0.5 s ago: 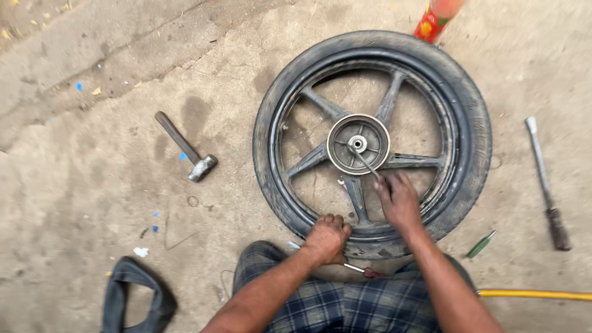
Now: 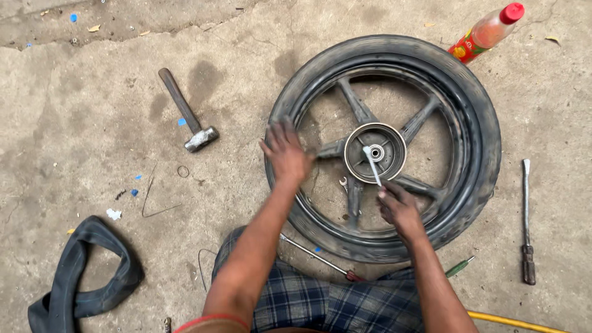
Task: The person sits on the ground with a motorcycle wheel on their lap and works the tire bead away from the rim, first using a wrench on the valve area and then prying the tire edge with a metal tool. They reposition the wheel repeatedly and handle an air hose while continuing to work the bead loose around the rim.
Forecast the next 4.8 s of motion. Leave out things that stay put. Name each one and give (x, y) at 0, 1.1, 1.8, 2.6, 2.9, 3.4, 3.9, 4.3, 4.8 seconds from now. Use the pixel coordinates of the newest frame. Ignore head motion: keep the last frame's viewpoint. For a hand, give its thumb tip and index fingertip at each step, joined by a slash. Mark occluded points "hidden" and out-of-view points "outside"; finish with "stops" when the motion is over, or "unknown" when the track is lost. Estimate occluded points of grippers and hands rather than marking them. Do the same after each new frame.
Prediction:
motorcycle wheel with black tire: (381, 151) (389, 154) (382, 148) (379, 146) (382, 149) (389, 163) (386, 158) (383, 151) (381, 151)
metal tire lever with reddish-brown handle: (378, 180) (318, 146) (267, 154) (254, 143) (235, 90) (337, 222) (335, 219) (330, 199) (325, 199)
left hand: (322, 151)/(289, 120) (288, 157)/(260, 125) (262, 130)/(256, 129) (272, 147)/(270, 151) (272, 148)/(269, 155) (264, 152)/(262, 166) (270, 153)/(266, 166) (276, 152)/(271, 164) (277, 150)/(273, 164)
right hand: (380, 192)/(377, 184) (324, 152)/(316, 146) (259, 142)/(256, 144) (254, 129)/(244, 133) (229, 83)/(217, 91) (347, 223)/(347, 224) (342, 218)/(343, 221) (335, 196)/(335, 201) (330, 195)/(333, 197)

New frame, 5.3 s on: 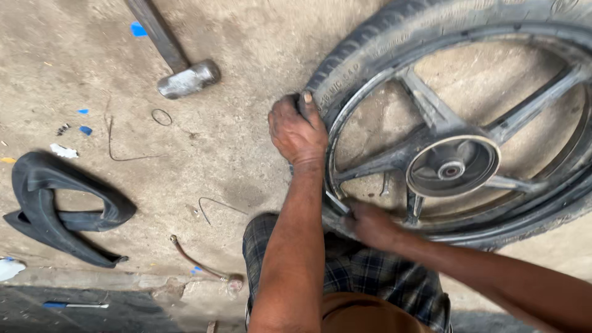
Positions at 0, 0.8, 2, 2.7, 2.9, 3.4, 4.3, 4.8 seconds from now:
motorcycle wheel with black tire: (453, 150) (453, 151) (442, 150) (442, 150) (443, 151) (444, 153) (439, 137) (450, 126)
metal tire lever with reddish-brown handle: (346, 209) (336, 212) (348, 215) (360, 206) (359, 206) (345, 220) (300, 200) (318, 173)
left hand: (308, 92)/(295, 98) (299, 90)/(281, 91) (292, 78)/(269, 80) (288, 76)/(263, 76) (287, 77)/(263, 76) (288, 78)/(270, 76) (298, 57)/(272, 49) (311, 122)/(268, 109)
right hand: (344, 216)/(341, 208) (338, 228)/(336, 227) (359, 227)/(349, 216) (368, 209)/(354, 208) (366, 211)/(352, 210) (346, 227)/(341, 222) (294, 207)/(296, 202) (309, 174)/(308, 177)

